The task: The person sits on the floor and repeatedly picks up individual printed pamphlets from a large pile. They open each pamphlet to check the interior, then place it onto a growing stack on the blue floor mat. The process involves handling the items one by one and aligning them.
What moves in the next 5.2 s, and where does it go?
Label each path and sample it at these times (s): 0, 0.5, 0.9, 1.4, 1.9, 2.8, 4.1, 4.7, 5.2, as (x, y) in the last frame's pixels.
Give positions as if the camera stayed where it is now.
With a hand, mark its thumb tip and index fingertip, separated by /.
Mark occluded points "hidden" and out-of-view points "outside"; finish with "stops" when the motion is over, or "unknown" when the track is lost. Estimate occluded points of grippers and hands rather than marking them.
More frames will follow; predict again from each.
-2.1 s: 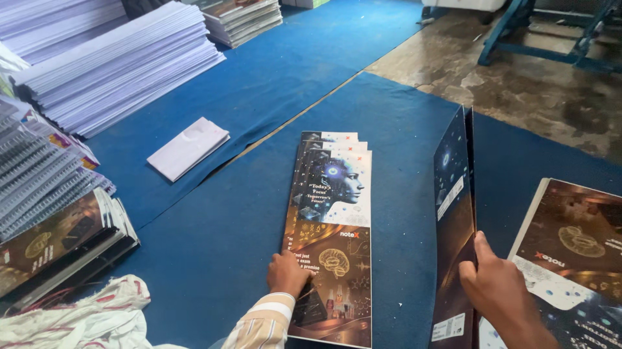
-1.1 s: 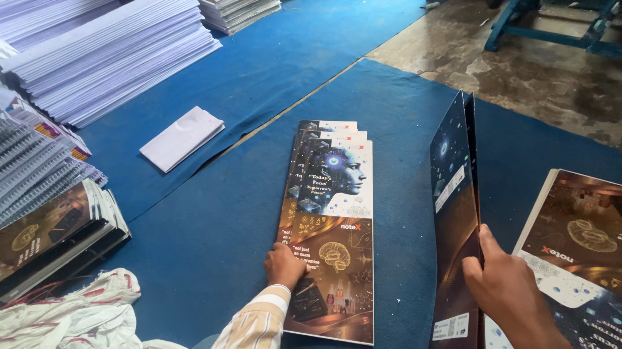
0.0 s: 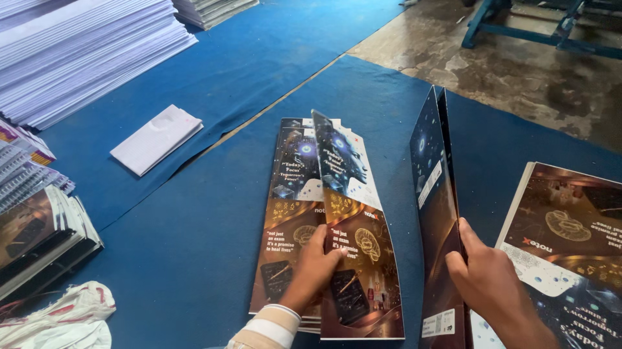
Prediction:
bunch of glossy printed pamphlets: (439, 213) (442, 212) (443, 210) (439, 211) (439, 208) (444, 213) (454, 230) stops
brown and blue noteX pamphlet: (354, 215) (377, 212) (404, 214) (416, 213) (427, 207) (432, 212) (441, 231) stops
brown and blue noteX pamphlet: (294, 211) (294, 211) (294, 211) (294, 211) (294, 211) (294, 211) (320, 228) (329, 225) (360, 244)
left hand: (344, 251)/(334, 231) (371, 243)/(375, 221) (394, 254)/(400, 228) (416, 242)/(411, 217) (432, 246)/(433, 224) (398, 232)/(409, 239) (291, 282)/(260, 261) (291, 277)/(267, 254) (314, 290)/(300, 260)
right hand: (456, 254)/(466, 218) (456, 252)/(467, 217) (452, 250)/(465, 216) (446, 249)/(458, 216) (442, 247)/(455, 218) (444, 246)/(457, 219) (457, 254)/(468, 223) stops

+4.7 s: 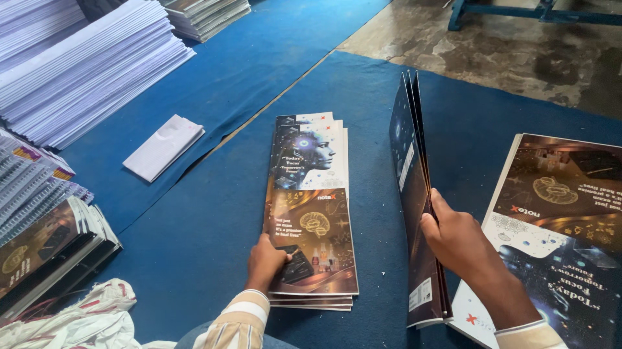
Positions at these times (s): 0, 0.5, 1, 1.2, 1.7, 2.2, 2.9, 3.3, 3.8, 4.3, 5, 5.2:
brown and blue noteX pamphlet: (311, 199) (338, 210) (362, 211) (366, 208) (377, 204) (396, 200) (410, 195) stops
brown and blue noteX pamphlet: hidden (295, 187) (295, 187) (295, 187) (295, 187) (295, 187) (295, 187) (295, 187) (295, 187) (305, 181) (309, 187) (312, 190)
left hand: (290, 257)/(268, 238) (312, 266)/(298, 242) (338, 271)/(320, 237) (343, 269)/(328, 236) (362, 261)/(347, 221) (389, 234)/(392, 213) (396, 237)/(419, 228) (399, 240)/(408, 236) (307, 238)/(295, 231) (286, 244)/(263, 235) (283, 253)/(262, 240) (288, 257)/(266, 241)

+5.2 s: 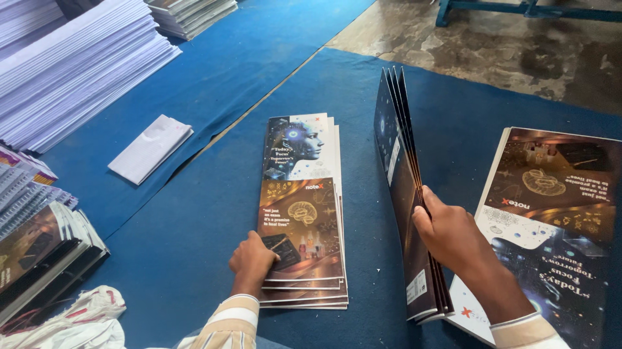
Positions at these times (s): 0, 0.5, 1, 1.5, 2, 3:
brown and blue noteX pamphlet: (298, 188) (320, 200) (353, 217) (360, 211) (378, 199) (399, 192)
left hand: (280, 257)/(256, 242) (295, 272)/(283, 257) (313, 292)/(308, 263) (324, 285)/(318, 256) (360, 277)/(363, 235) (419, 284)/(416, 237)

